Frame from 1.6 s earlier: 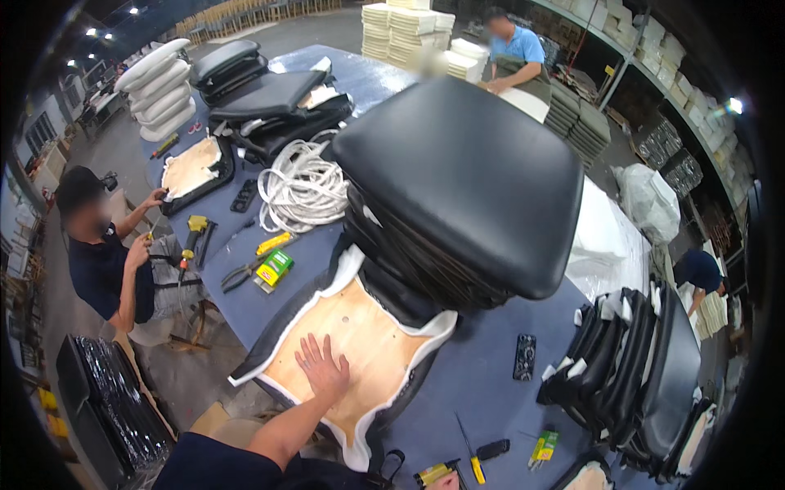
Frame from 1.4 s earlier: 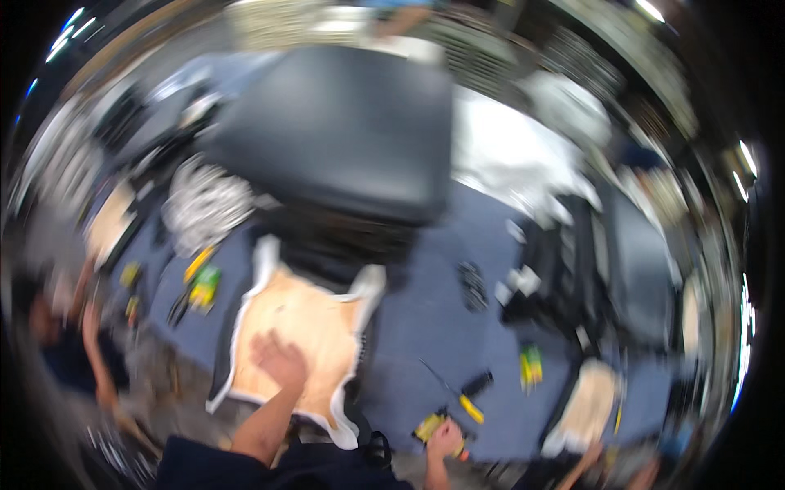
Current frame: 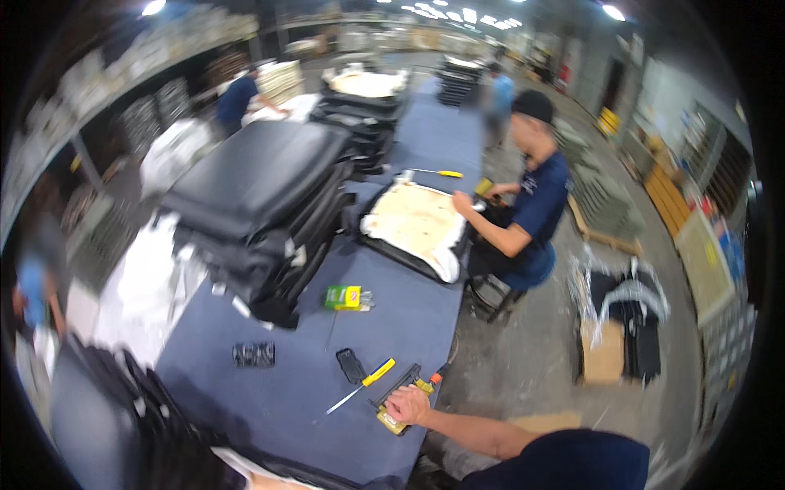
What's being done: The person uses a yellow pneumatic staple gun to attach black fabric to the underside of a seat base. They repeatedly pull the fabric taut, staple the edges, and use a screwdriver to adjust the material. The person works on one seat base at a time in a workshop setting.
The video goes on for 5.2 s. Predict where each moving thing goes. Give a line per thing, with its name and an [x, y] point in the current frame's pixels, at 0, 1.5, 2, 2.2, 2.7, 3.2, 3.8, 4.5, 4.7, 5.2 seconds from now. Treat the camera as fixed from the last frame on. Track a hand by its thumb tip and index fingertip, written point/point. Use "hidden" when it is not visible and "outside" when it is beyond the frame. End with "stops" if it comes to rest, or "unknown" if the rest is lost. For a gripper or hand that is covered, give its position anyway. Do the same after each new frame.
wooden seat base with black fabric and white foam: [276, 478] outside outside outside outside outside outside outside outside outside
yellow pneumatic staple gun: [406, 402] [420, 404] [420, 404] [420, 404] [420, 404] [420, 404] [420, 404] [409, 391] [413, 410] [452, 464]
right hand: [387, 405]/[396, 408] outside [493, 470]/outside [518, 444]/[486, 482] outside outside [424, 468]/[397, 483] [412, 394]/[394, 383] [424, 413]/[404, 396] [456, 467]/[451, 461]

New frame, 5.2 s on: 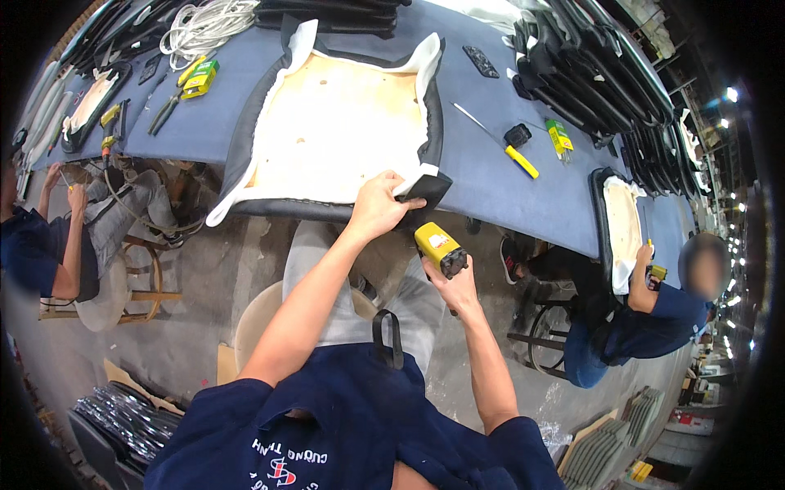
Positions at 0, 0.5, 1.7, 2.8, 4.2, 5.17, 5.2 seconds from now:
yellow pneumatic staple gun: [439, 247] [434, 246] [414, 260] [405, 262] [409, 274] [475, 214] [483, 205]
left hand: [420, 204]/[413, 191] [393, 199]/[388, 177] [376, 208]/[371, 198] [378, 212]/[361, 206] [374, 217]/[363, 202] [323, 187]/[328, 169] [325, 185]/[329, 164]
right hand: [424, 264]/[430, 257] [413, 261]/[421, 259] [395, 273]/[405, 262] [389, 274]/[399, 258] [391, 286]/[405, 268] [456, 225]/[465, 208] [471, 210]/[481, 196]

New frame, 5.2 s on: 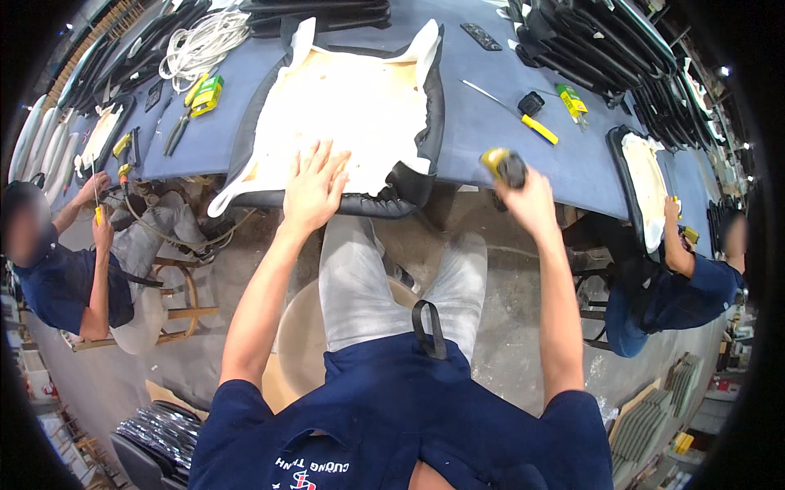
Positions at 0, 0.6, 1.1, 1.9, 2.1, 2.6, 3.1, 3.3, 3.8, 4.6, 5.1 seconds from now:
wooden seat base with black fabric and white foam: [341, 126] [328, 102] [334, 107] [335, 112] [334, 110] [326, 105] [325, 104] [333, 99] [331, 98] [322, 103] [321, 110]
yellow pneumatic staple gun: [503, 169] [499, 130] [499, 130] [499, 130] [499, 130] [499, 130] [499, 130] [499, 130] [499, 130] [492, 195] [407, 212]
long screwdriver with yellow handle: [520, 116] [518, 113] [479, 233] [465, 214] [464, 215] [427, 249] [428, 251] [479, 263] [544, 139] [540, 130] [540, 130]
left hand: [342, 174]/[343, 153] [325, 152]/[327, 126] [319, 151]/[321, 126] [319, 154]/[321, 128] [320, 156]/[322, 128] [315, 155]/[317, 127] [316, 153]/[318, 128] [356, 181]/[354, 152] [364, 181]/[356, 175] [367, 178]/[365, 153] [370, 171]/[358, 162]
right hand: [491, 176]/[499, 161] [533, 127]/[539, 114] [501, 265]/[500, 229] [495, 250]/[481, 216] [489, 247]/[478, 213] [435, 271]/[432, 274] [434, 261]/[435, 266] [484, 273]/[495, 271] [542, 155]/[552, 143] [485, 199]/[480, 194] [393, 230]/[402, 204]

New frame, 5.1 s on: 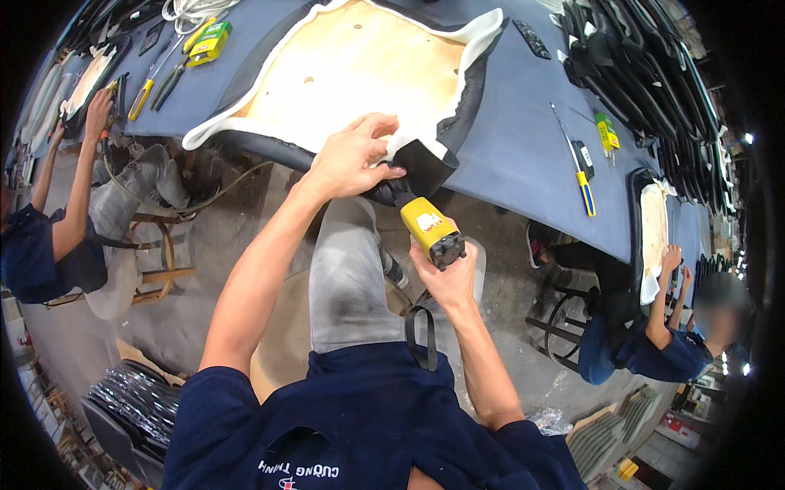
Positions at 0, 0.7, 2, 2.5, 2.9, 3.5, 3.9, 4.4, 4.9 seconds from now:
wooden seat base with black fabric and white foam: [353, 88] [345, 85] [344, 86] [340, 91] [339, 89] [341, 84] [341, 89] [330, 92] [324, 101]
yellow pneumatic staple gun: [428, 228] [441, 265] [409, 245] [398, 229] [412, 247] [402, 223] [407, 256] [407, 237] [398, 266]
left hand: [396, 174]/[383, 159] [373, 186]/[374, 154] [380, 181]/[378, 149] [385, 187]/[377, 150] [380, 187]/[372, 144] [373, 186]/[372, 155] [376, 194]/[374, 147] [362, 169]/[372, 155] [334, 193]/[340, 176]
right hand: [410, 247]/[425, 221] [415, 277]/[411, 264] [394, 264]/[405, 243] [381, 252]/[391, 234] [394, 264]/[403, 249] [387, 243]/[397, 231] [395, 273]/[403, 252] [394, 253]/[404, 232] [389, 285]/[395, 262]

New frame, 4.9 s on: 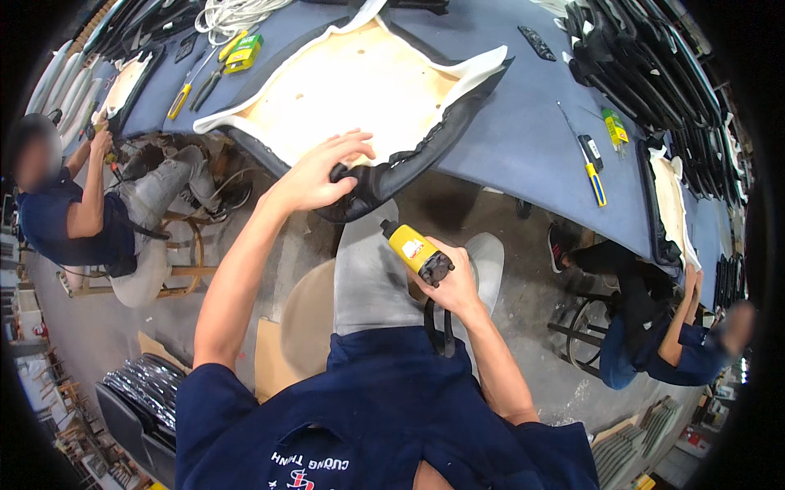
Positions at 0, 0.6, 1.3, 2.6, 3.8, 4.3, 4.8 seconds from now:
wooden seat base with black fabric and white foam: [350, 104] [344, 106] [336, 105] [346, 101] [464, 57] stops
yellow pneumatic staple gun: [417, 251] [389, 224] [396, 218] [531, 167] [565, 156] stops
left hand: [359, 184]/[365, 170] [370, 182]/[351, 177] [371, 176]/[356, 179] [358, 194]/[343, 193] outside/[572, 443] outside outside
right hand: [409, 270]/[415, 247] [389, 249]/[396, 231] [395, 248]/[402, 219] [513, 175]/[525, 173] [538, 184]/[544, 170] stops

